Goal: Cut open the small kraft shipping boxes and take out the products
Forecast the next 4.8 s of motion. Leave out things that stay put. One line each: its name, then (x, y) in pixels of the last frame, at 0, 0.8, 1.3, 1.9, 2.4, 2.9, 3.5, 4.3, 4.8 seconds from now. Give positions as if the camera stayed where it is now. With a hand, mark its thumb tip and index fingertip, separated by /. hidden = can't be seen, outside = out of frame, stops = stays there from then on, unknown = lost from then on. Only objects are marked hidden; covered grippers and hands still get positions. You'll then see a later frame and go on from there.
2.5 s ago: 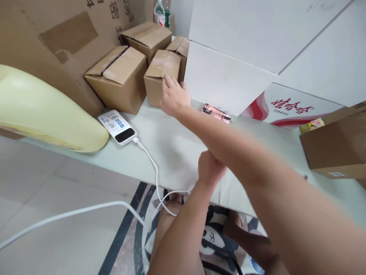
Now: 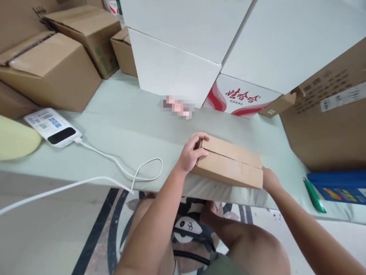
small kraft shipping box: (230, 162) (236, 165) (241, 162) (241, 163) (244, 165) (246, 166) (260, 175) (298, 198) (272, 186)
white utility knife: (265, 169) (308, 178) (294, 188) (285, 184) (301, 186) hidden hidden (246, 164) (246, 164)
white and teal product box: hidden hidden hidden hidden hidden hidden (241, 174) (215, 181) (224, 178)
left hand: (207, 152)/(208, 142) (211, 157)/(211, 145) (213, 157)/(211, 143) (212, 158)/(211, 144) (212, 158)/(212, 142) (217, 151)/(212, 153) (209, 145)/(205, 158) (241, 192)/(241, 190) unknown
right hand: (253, 174)/(252, 164) (333, 180)/(292, 165) (266, 172)/(259, 173) (260, 171)/(256, 172) (296, 175)/(293, 175) unknown

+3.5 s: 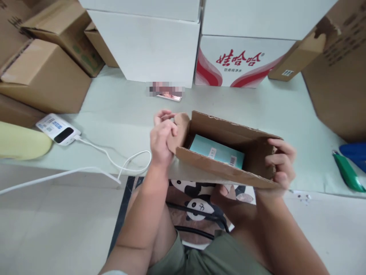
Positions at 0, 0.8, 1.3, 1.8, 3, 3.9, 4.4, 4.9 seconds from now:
small kraft shipping box: (226, 151) (224, 153) (215, 149) (222, 145) (231, 119) (221, 117) stops
white and teal product box: (216, 154) (202, 164) (212, 161) (224, 157) hidden (199, 212) (179, 202) outside
left hand: (171, 125)/(178, 140) (230, 173)/(231, 171) unknown
right hand: (282, 172)/(259, 169) (266, 200)/(258, 179) (233, 185)/(254, 159) (242, 189)/(260, 164) (232, 148)/(247, 126) (215, 238)/(195, 176) (195, 230)/(189, 175) (299, 95)/(266, 65)

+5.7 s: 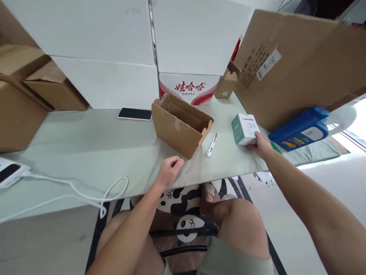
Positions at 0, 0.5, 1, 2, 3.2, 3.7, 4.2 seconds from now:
small kraft shipping box: (181, 125) (181, 125) (181, 125) (181, 125) hidden (222, 88) (222, 88)
small kraft shipping box: (59, 86) (59, 86) (59, 86) (65, 132) (72, 130) (72, 130) (65, 142)
white and teal product box: (245, 129) (223, 94) (223, 94) (223, 94) (223, 94) hidden hidden
left hand: (186, 158)/(177, 169) (188, 158)/(179, 163) (163, 167)/(152, 178) (94, 154)/(94, 168) (166, 140)/(162, 150) (164, 140)/(159, 150) (142, 148)/(136, 160)
right hand: (253, 131)/(253, 134) (224, 99)/(222, 103) (154, 63)/(160, 68) (96, 144)/(87, 134) unknown

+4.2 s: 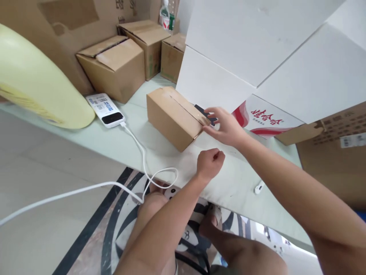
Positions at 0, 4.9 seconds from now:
small kraft shipping box: (174, 117) (294, 199)
white utility knife: (259, 187) (322, 248)
left hand: (221, 153)/(214, 162) (270, 200)/(260, 181)
right hand: (207, 127)/(205, 115) (287, 222)/(295, 237)

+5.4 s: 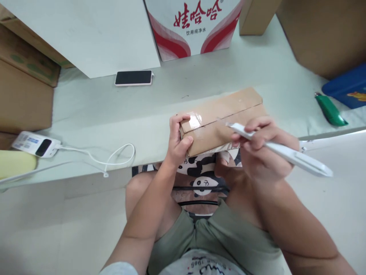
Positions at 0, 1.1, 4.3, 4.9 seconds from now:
small kraft shipping box: (223, 121) (207, 134) (193, 91) (173, 77)
white utility knife: (280, 150) (246, 115) stops
pink toy box: hidden (224, 126) hidden (194, 171)
right hand: (245, 140)/(247, 151) (269, 130)/(243, 123) (198, 126)/(223, 93) (190, 187)/(198, 139)

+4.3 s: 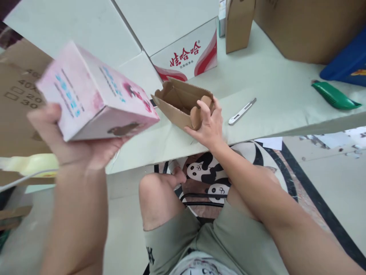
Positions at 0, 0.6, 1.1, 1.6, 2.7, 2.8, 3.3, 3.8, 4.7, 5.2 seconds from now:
small kraft shipping box: (182, 105) (168, 99) (168, 99) (168, 99) (168, 99) (168, 99) (164, 100) (181, 95) (214, 42) (181, 51)
pink toy box: (97, 93) (161, 152) (168, 146) (142, 55) (223, 53) (219, 52) (171, 62) (171, 62) hidden hidden
left hand: (75, 108)/(108, 95) (154, 149)/(167, 145) (170, 157)/(164, 139) (127, 35)/(149, 55) (196, 144)/(189, 147) (195, 143)/(188, 146) (198, 149)/(190, 152) (193, 150)/(186, 152) (195, 143)/(190, 145) (186, 145)/(184, 148)
right hand: (183, 129)/(194, 102) (175, 172)/(177, 137) (182, 155)/(185, 125) (148, 46)/(157, 54) (235, 47)/(229, 59) (230, 48)/(227, 58) (177, 84)/(181, 85) (216, 98)/(212, 91) (235, 33)/(230, 34) (175, 71)/(176, 80)

